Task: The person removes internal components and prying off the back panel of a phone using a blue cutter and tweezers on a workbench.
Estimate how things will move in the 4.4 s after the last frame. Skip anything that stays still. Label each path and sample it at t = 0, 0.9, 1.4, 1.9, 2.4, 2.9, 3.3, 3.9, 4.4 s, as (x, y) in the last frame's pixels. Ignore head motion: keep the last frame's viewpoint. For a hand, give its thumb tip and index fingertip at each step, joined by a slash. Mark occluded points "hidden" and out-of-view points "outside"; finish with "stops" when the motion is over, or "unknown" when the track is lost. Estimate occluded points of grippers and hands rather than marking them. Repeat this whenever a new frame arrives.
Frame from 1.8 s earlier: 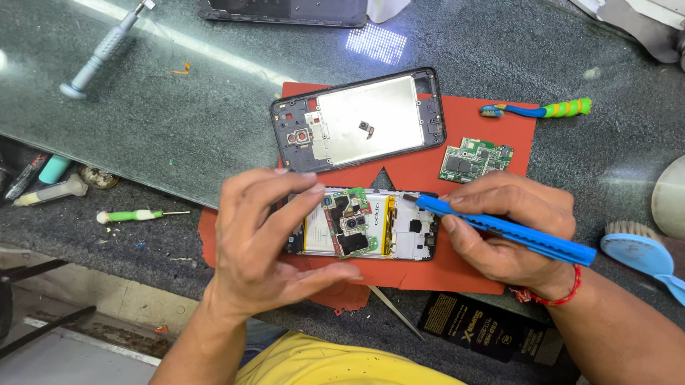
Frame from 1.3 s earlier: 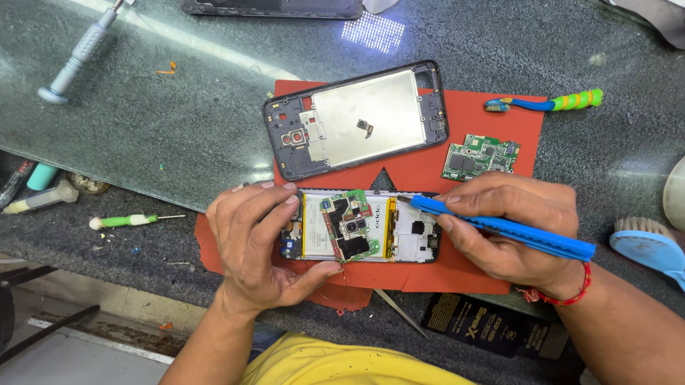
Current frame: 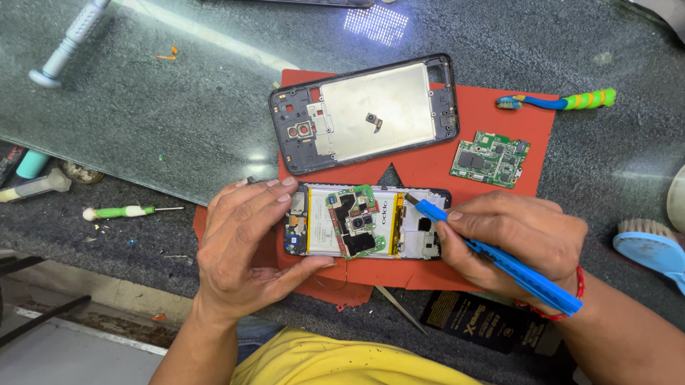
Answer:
blue utility cutter: (497, 256) (488, 263) (483, 266) (501, 258) (495, 259) (540, 232) (543, 196) (534, 197) (529, 206)
opened phone body with battery: (366, 221) (363, 221) (365, 222) (364, 221) (365, 221) (361, 207) stops
left hand: (331, 256)/(288, 196) (329, 258)/(284, 197) (330, 259)/(285, 201) (329, 258)/(288, 200) (330, 258)/(287, 198) (315, 267)/(268, 205) (287, 262)/(263, 257) (296, 259)/(281, 270) (286, 261)/(275, 272)
right hand: (439, 222)/(453, 218) (436, 229)/(458, 229) (431, 230)/(447, 233) (447, 222)/(469, 226) (441, 221)/(460, 223) (507, 192)/(516, 196) (480, 181)/(504, 166) (474, 178)/(497, 163) (471, 185)/(490, 175)

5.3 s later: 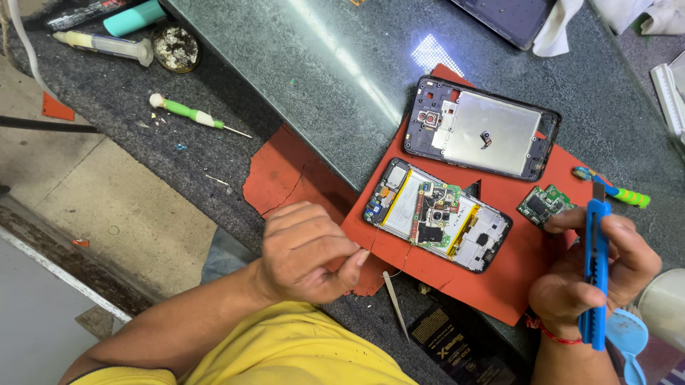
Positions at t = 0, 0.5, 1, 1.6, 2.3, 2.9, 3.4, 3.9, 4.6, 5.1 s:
blue utility cutter: (596, 267) (552, 258) (603, 275) (599, 276) (562, 255) (559, 255) (552, 256) (553, 256) (602, 270) (524, 294)
green phone motherboard with camera: (436, 215) (436, 215) (436, 215) (518, 257) (496, 238) (488, 239) (483, 240) (484, 239) (506, 243) (500, 223)
left hand: (364, 248)/(351, 252) (357, 287)/(335, 249) (432, 296)/(454, 220) (485, 287)/(567, 239) (391, 252)/(405, 225) (389, 243)/(395, 227) (390, 242)/(396, 226) (436, 281)/(442, 260) (506, 248)/(540, 219) (500, 232)/(510, 199)
right hand: (587, 291)/(601, 225) (528, 241)/(546, 214) (578, 262)/(597, 232) (534, 262)/(562, 224) (509, 234)/(528, 220) (508, 236)/(518, 221) (501, 238)/(514, 225) (509, 236)/(520, 223) (554, 242)/(570, 230) (507, 273)/(497, 263)

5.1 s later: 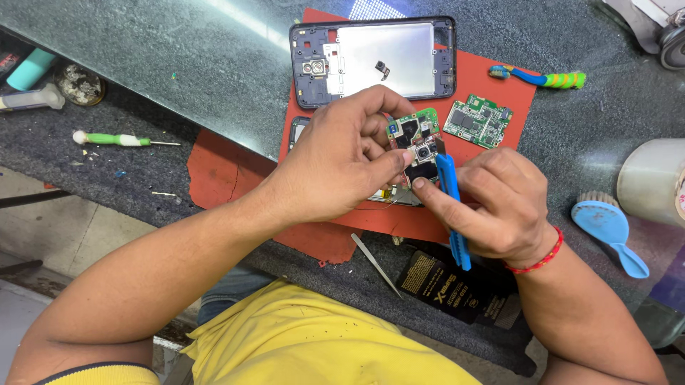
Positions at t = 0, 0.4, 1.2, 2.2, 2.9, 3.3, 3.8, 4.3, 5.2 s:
blue utility cutter: (453, 209) (442, 210) (471, 213) (507, 165) (475, 194) (472, 197) (453, 199) (423, 226) (418, 297)
opened phone body with battery: (359, 171) (359, 171) (359, 171) (359, 171) (357, 176) (356, 189) (349, 212) (348, 259) (330, 200)
green phone motherboard with camera: (417, 147) (415, 154) (419, 172) (434, 161) (412, 177) (407, 175) (389, 188) (357, 225) (327, 153)
left hand: (407, 153)/(411, 118) (405, 162)/(405, 130) (407, 171)/(421, 141) (308, 180)/(291, 119) (319, 217)/(311, 137) (335, 233)/(303, 175) (334, 245)/(327, 210) (346, 245)/(362, 216) (317, 184)/(326, 153)
right hand: (436, 194)/(416, 185) (431, 200)/(415, 188) (443, 194)/(452, 199) (449, 169)/(468, 151) (425, 185)/(442, 173) (421, 182)/(443, 170) (405, 199)/(432, 173) (379, 224)/(380, 201) (379, 275)/(397, 273)

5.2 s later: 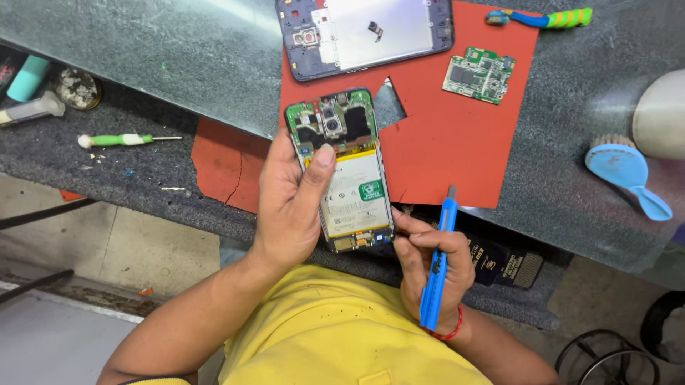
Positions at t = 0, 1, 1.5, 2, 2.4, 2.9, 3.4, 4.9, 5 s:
blue utility cutter: (439, 260) (427, 257) (431, 248) (416, 246) (419, 238) (415, 227) (419, 212) (580, 86) (580, 86)
opened phone body with battery: (340, 171) (335, 192) (333, 190) (330, 205) (333, 209) (342, 224) (345, 229) (398, 139) (397, 141)
green phone motherboard with camera: (332, 122) (323, 148) (319, 147) (318, 167) (323, 171) (338, 188) (342, 193) (419, 79) (420, 80)
left hand: (326, 154)/(330, 123) (315, 169)/(321, 142) (294, 164)/(318, 141) (296, 172)/(320, 154) (300, 181)/(326, 169) (332, 197)/(346, 189) (337, 202)/(351, 190) (407, 130)/(407, 71) (406, 132)/(404, 71)
right hand: (397, 243)/(415, 239) (386, 235)/(401, 222) (388, 237)/(405, 227) (371, 220)/(393, 221) (375, 212)/(395, 214) (371, 203)/(387, 203) (367, 195)/(394, 190) (441, 112)/(466, 57) (439, 113)/(465, 58)

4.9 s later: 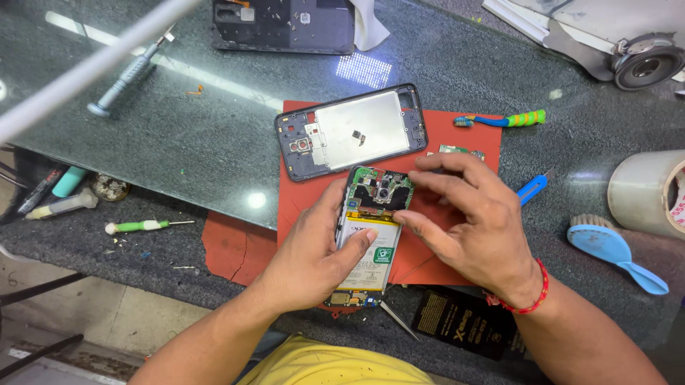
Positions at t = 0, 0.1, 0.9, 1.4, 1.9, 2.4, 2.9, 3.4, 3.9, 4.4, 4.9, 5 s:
blue utility cutter: (514, 202) (514, 202) (514, 202) (514, 202) (514, 202) (514, 202) (514, 202) (514, 202) (449, 177) (466, 265) (434, 298) (436, 295)
opened phone body with battery: (369, 237) (369, 239) (367, 245) (368, 246) (361, 242) (359, 240) (363, 217) (291, 163) (304, 195) (335, 233) (337, 240) (338, 241)
green phone motherboard with camera: (380, 192) (377, 196) (377, 208) (423, 152) (390, 126) (331, 141) stops
left hand: (373, 234)/(372, 184) (373, 235)/(370, 183) (369, 241)/(370, 195) (368, 243)/(368, 199) (361, 237)/(365, 204) (359, 239)/(361, 203) (343, 246)/(351, 221) (275, 196)/(275, 169) (287, 224)/(284, 194) (323, 252)/(325, 225) (324, 261)/(327, 234) (324, 260)/(328, 235)
right hand: (402, 218)/(416, 176) (401, 218)/(414, 178) (424, 202)/(420, 202) (470, 151)/(470, 148) (435, 118)/(432, 122) (402, 210)/(409, 155) (418, 193)/(431, 147) (505, 172)/(521, 176) (463, 180)/(450, 151) (472, 264)/(464, 240) (407, 251)/(408, 235) (404, 247)/(408, 235)

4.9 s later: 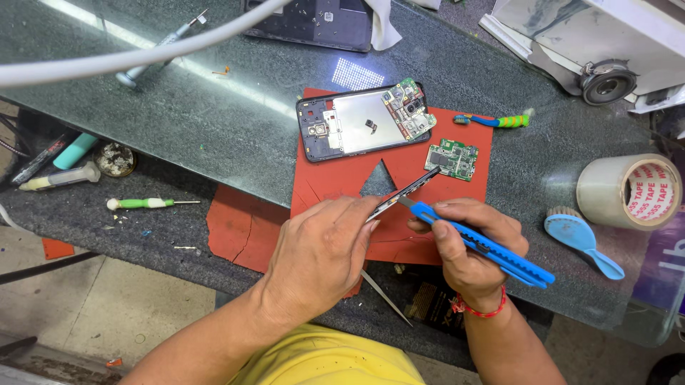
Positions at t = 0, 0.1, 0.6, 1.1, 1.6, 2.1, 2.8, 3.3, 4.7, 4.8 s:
blue utility cutter: (481, 243) (481, 242) (482, 239) (489, 236) (488, 227) (483, 234) (500, 219) (444, 224) (463, 219) (463, 219)
opened phone body with battery: (383, 206) (385, 206) (387, 205) (391, 205) (392, 199) (390, 198) (377, 201) (380, 182) (362, 213) (361, 210)
left hand: (370, 225)/(375, 201) (371, 224)/(377, 201) (372, 223)/(379, 199) (377, 221)/(383, 198) (375, 220)/(380, 197) (374, 217)/(381, 196) (364, 212)/(367, 189) (353, 198)/(368, 175) (315, 178)/(394, 176) (313, 176)/(390, 180)
right hand: (442, 218)/(442, 205) (438, 215)/(441, 206) (440, 213)/(441, 204) (443, 211)/(441, 203) (446, 204)/(439, 196) (443, 202)/(436, 194) (480, 198)/(463, 196) (406, 216)/(410, 203) (379, 219)/(391, 200) (381, 213)/(391, 198)

